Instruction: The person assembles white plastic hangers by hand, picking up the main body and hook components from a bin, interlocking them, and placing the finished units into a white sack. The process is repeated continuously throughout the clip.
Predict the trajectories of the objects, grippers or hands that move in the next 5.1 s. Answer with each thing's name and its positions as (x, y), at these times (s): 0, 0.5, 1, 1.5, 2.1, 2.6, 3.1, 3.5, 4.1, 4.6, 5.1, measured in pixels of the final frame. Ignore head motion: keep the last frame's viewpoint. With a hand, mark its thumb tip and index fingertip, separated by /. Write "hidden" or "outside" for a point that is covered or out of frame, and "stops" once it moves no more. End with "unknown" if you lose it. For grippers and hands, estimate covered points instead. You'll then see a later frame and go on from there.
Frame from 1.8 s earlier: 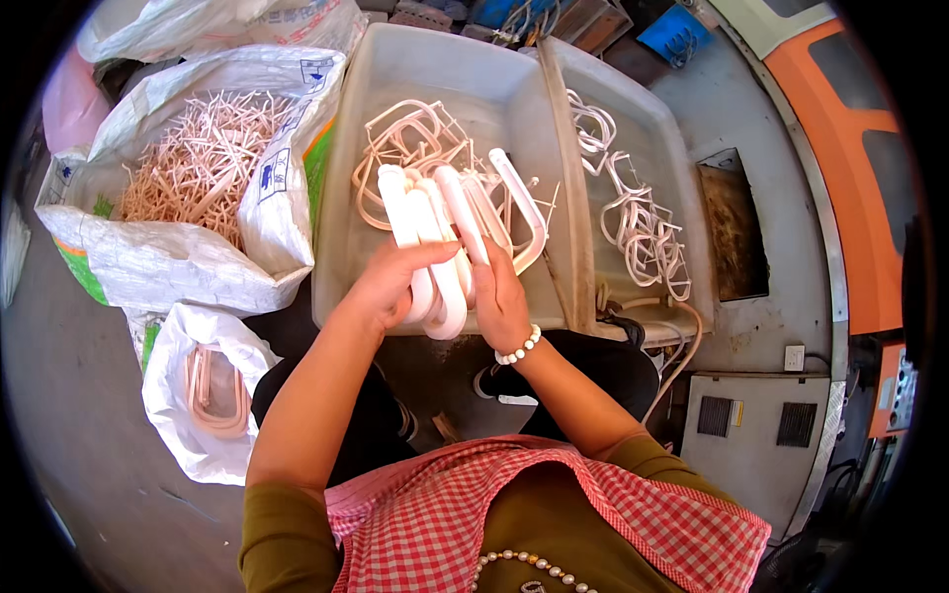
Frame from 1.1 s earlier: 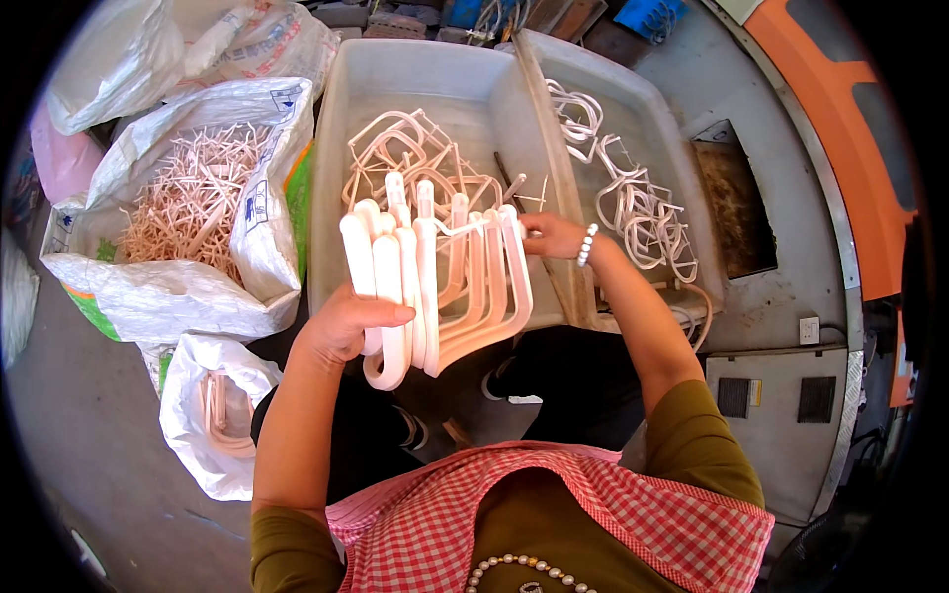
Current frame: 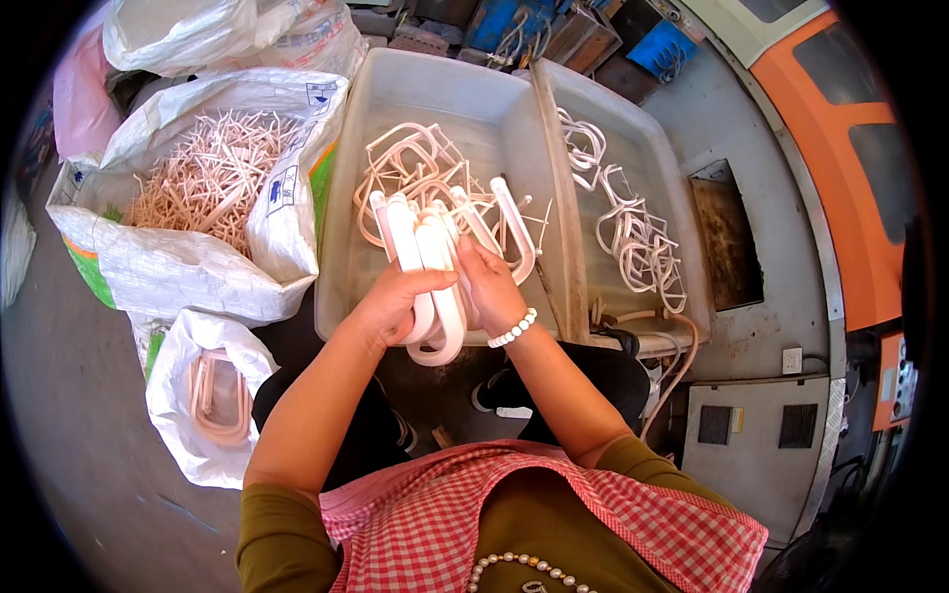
bundle of pale pink U-shaped plastic pieces: (434, 274) (413, 272) (430, 282) (408, 245) (416, 258) (409, 278) (442, 292) (446, 301) (431, 301) (480, 332) (481, 351)
thin pale pink plastic sprue: (483, 202) (497, 176) (478, 186) (501, 258) hidden hidden hidden hidden hidden hidden hidden
left hand: (449, 276)/(454, 254) (457, 294)/(437, 246) (453, 295)/(447, 246) (446, 311)/(446, 258) (437, 259)/(429, 230) (433, 255)/(433, 246) (434, 269)/(442, 265) (452, 283)/(455, 273) (381, 231)/(448, 253) (425, 299)/(496, 299) (457, 351)/(533, 332)
right hand: (464, 238)/(439, 241) (496, 188)/(481, 180) (494, 211)/(509, 180) (494, 265)/(506, 281) (362, 42)/outside (424, 296)/(411, 271) (452, 301)/(444, 279) (450, 311)/(448, 280) (544, 314)/(532, 296) (452, 325)/(434, 310) (443, 332)/(422, 310)

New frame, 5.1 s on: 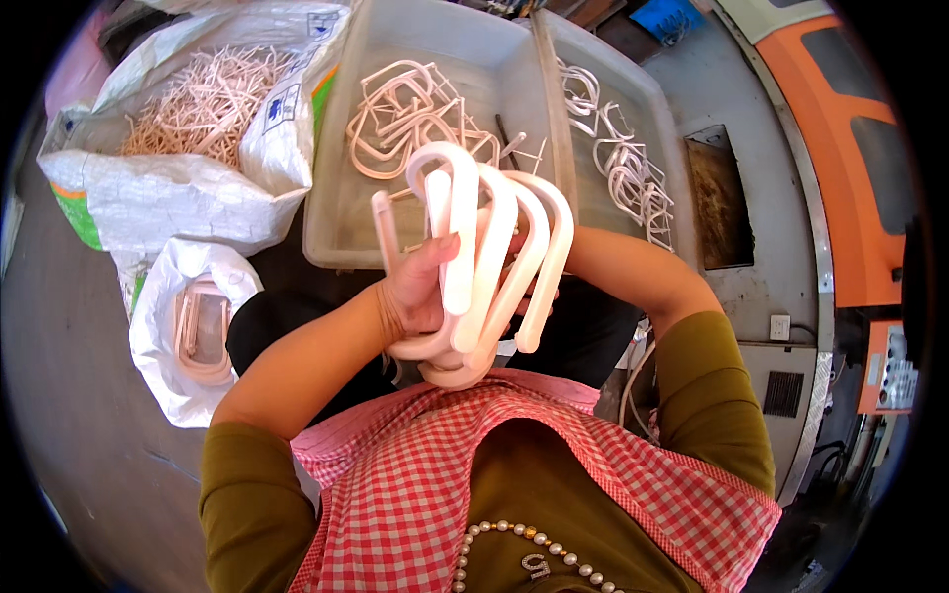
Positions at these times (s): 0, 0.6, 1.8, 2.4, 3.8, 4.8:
bundle of pale pink U-shaped plastic pieces: (477, 259) (455, 232) (421, 196) (109, 288) (273, 347) (240, 346)
small white sack: (193, 332) (193, 332) (193, 332) (193, 332) (225, 352) (201, 344)
left hand: (459, 236)/(533, 236) (477, 232)/(524, 224) (490, 202)/(501, 178) (170, 250)/(148, 189) (322, 336)/(330, 327) (278, 344)/(258, 334)
right hand: (437, 247)/(417, 224) (434, 236)/(413, 204) (576, 171)/(543, 129) (269, 124)/(298, 59) (278, 312)/(276, 293) (251, 306)/(259, 295)

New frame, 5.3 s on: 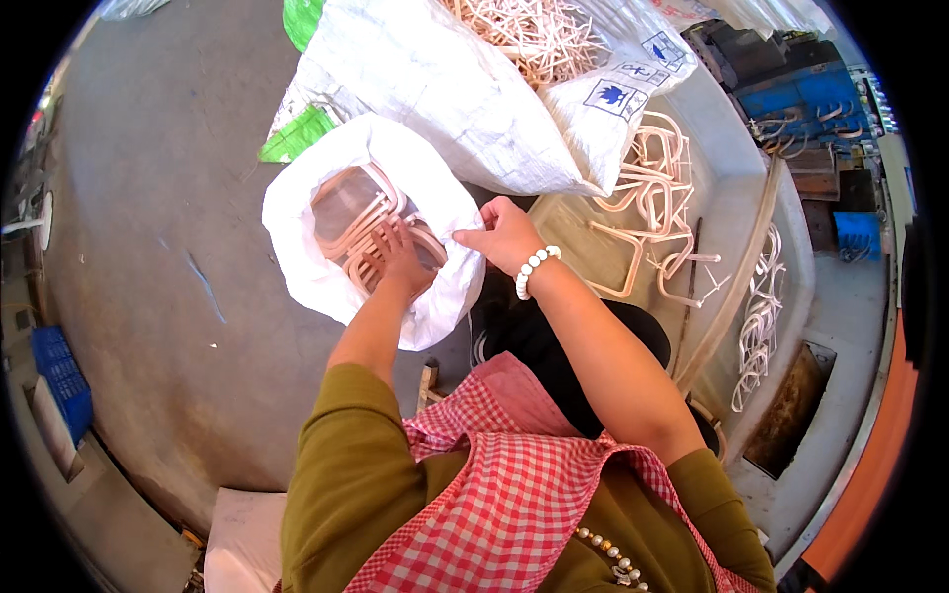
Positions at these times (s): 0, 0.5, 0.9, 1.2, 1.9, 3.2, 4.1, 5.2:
bundle of pale pink U-shaped plastic pieces: (378, 249) (373, 251) (377, 218) stops
right hand: (459, 237)/(478, 223) (444, 251)/(456, 233) (449, 231)/(462, 223) (447, 266)/(444, 243) (493, 223)/(498, 208) (451, 224)/(470, 193) (621, 234)/(622, 231) (661, 258)/(651, 245)

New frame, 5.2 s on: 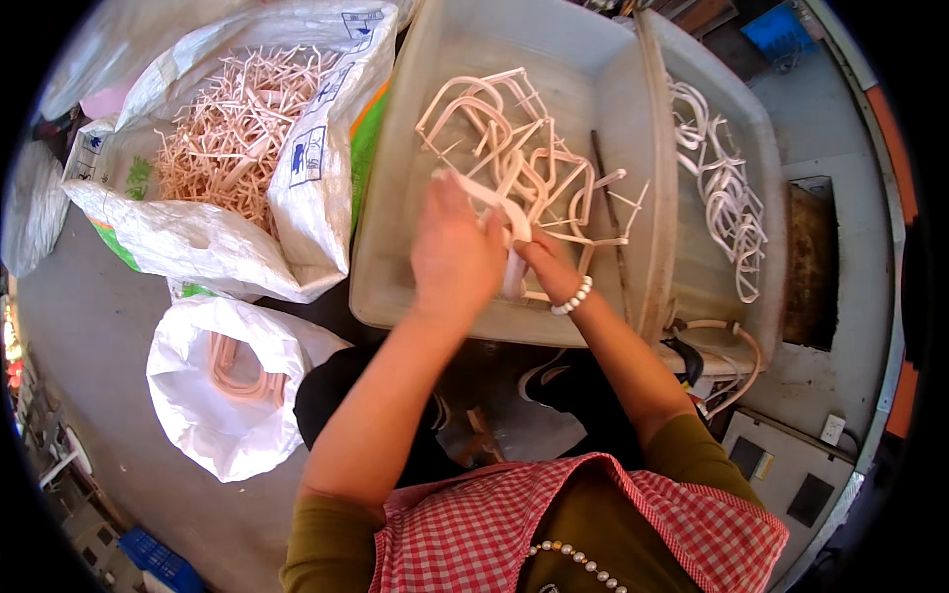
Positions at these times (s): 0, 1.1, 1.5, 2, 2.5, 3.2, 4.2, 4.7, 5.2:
stack of pale pink U-shaped plastic pieces: (497, 222) (442, 239) (460, 208) (492, 284) (536, 312) (421, 211) (433, 207) (431, 189) (451, 188)
pale pink U-shaped plastic piece: hidden (644, 240) (670, 292) hidden hidden hidden hidden hidden hidden
pale pink U-shaped plastic piece: hidden (485, 328) (485, 328) hidden hidden (497, 282) (590, 196) (556, 248) hidden
left hand: (487, 207)/(451, 182) (475, 171)/(469, 182) (462, 139)/(481, 155) (538, 206)/(560, 239) (584, 381)/(576, 379) (439, 156)/(449, 160) (429, 145)/(446, 158) (460, 143)/(459, 145) (478, 166)/(469, 154)
right hand: (513, 245)/(498, 234) (636, 262)/(643, 247) (767, 232)/(754, 254) (590, 235)/(588, 227) (668, 148)/(647, 158) (482, 245)/(486, 240) (636, 180)/(609, 182) (636, 189)/(633, 205) (537, 303)/(539, 302)

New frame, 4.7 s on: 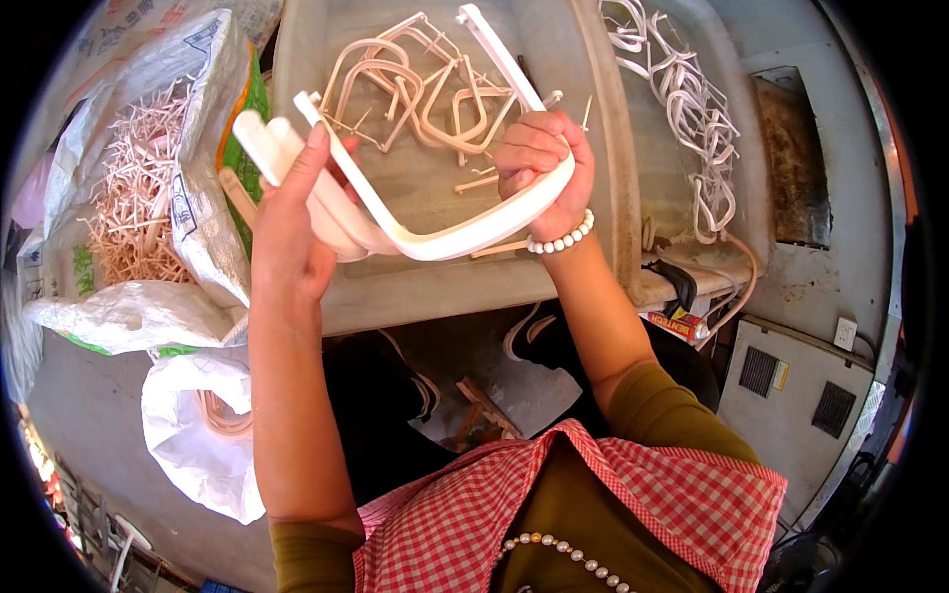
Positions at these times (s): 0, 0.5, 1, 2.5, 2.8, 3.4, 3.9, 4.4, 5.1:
stack of pale pink U-shaped plastic pieces: (308, 193) (326, 185) (327, 198) (372, 193) (383, 193) (425, 209) (366, 209) (295, 251) (335, 246)
pale pink U-shaped plastic piece: (522, 215) (524, 214) (515, 198) (446, 155) hidden hidden hidden hidden hidden
pair of pale pink U-shaped plastic pieces: hidden hidden hidden hidden hidden hidden hidden (444, 101) (445, 176)
thin pale pink plastic sprue: hidden hidden hidden hidden hidden (528, 72) outside hidden hidden
left hand: (319, 131)/(331, 128) (345, 150)/(342, 136) (337, 142)/(345, 151) (417, 184)/(407, 170) (423, 195)/(415, 164) (469, 274)/(469, 227) (418, 280)/(423, 225) (298, 240)/(277, 218) (348, 228)/(350, 215)
right hand: (565, 114)/(564, 136) (501, 253)/(504, 250) (570, 118)/(554, 143) (452, 147)/(450, 154) (426, 174)/(421, 166) (492, 100)/(476, 99) (377, 24)/(360, 35) (162, 194)/(149, 172) (425, 220)/(433, 209)

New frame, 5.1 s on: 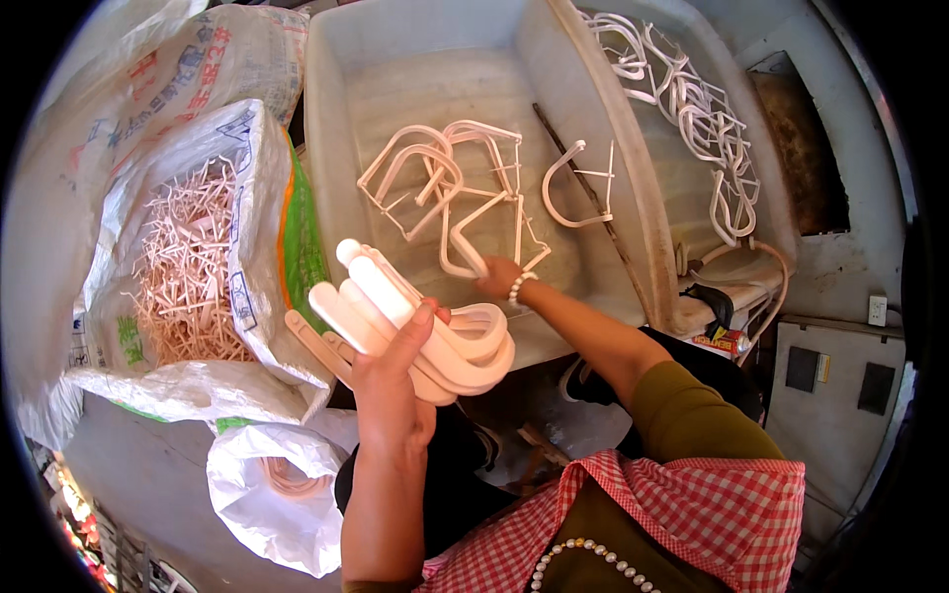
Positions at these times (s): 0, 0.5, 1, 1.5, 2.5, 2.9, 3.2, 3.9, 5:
stack of pale pink U-shaped plastic pieces: (408, 329) (400, 324) (420, 335) (474, 352) (487, 418) (495, 418) (488, 407) (474, 382) (474, 349)
pair of pale pink U-shaped plastic pieces: (486, 237) (557, 213) (551, 197) (551, 369) hidden hidden hidden hidden hidden
thin pale pink plastic sprue: hidden hidden hidden (469, 181) (433, 302) (648, 152) (644, 170) hidden hidden
left hand: (420, 313)/(416, 298) (414, 291)/(420, 285) (412, 297)/(426, 276) (442, 363)/(461, 296) (482, 445)/(530, 360) (577, 487)/(602, 384) (579, 501)/(616, 421) (598, 408)/(581, 334) (607, 344)/(583, 303)
right hand: (472, 281)/(478, 269) (578, 173)/(577, 186) (579, 267)/(581, 238) (597, 391)/(585, 352) (655, 369)/(626, 314) (584, 185)/(575, 185) (624, 157)/(625, 182) (161, 497)/(84, 472) (234, 131)/(266, 117)

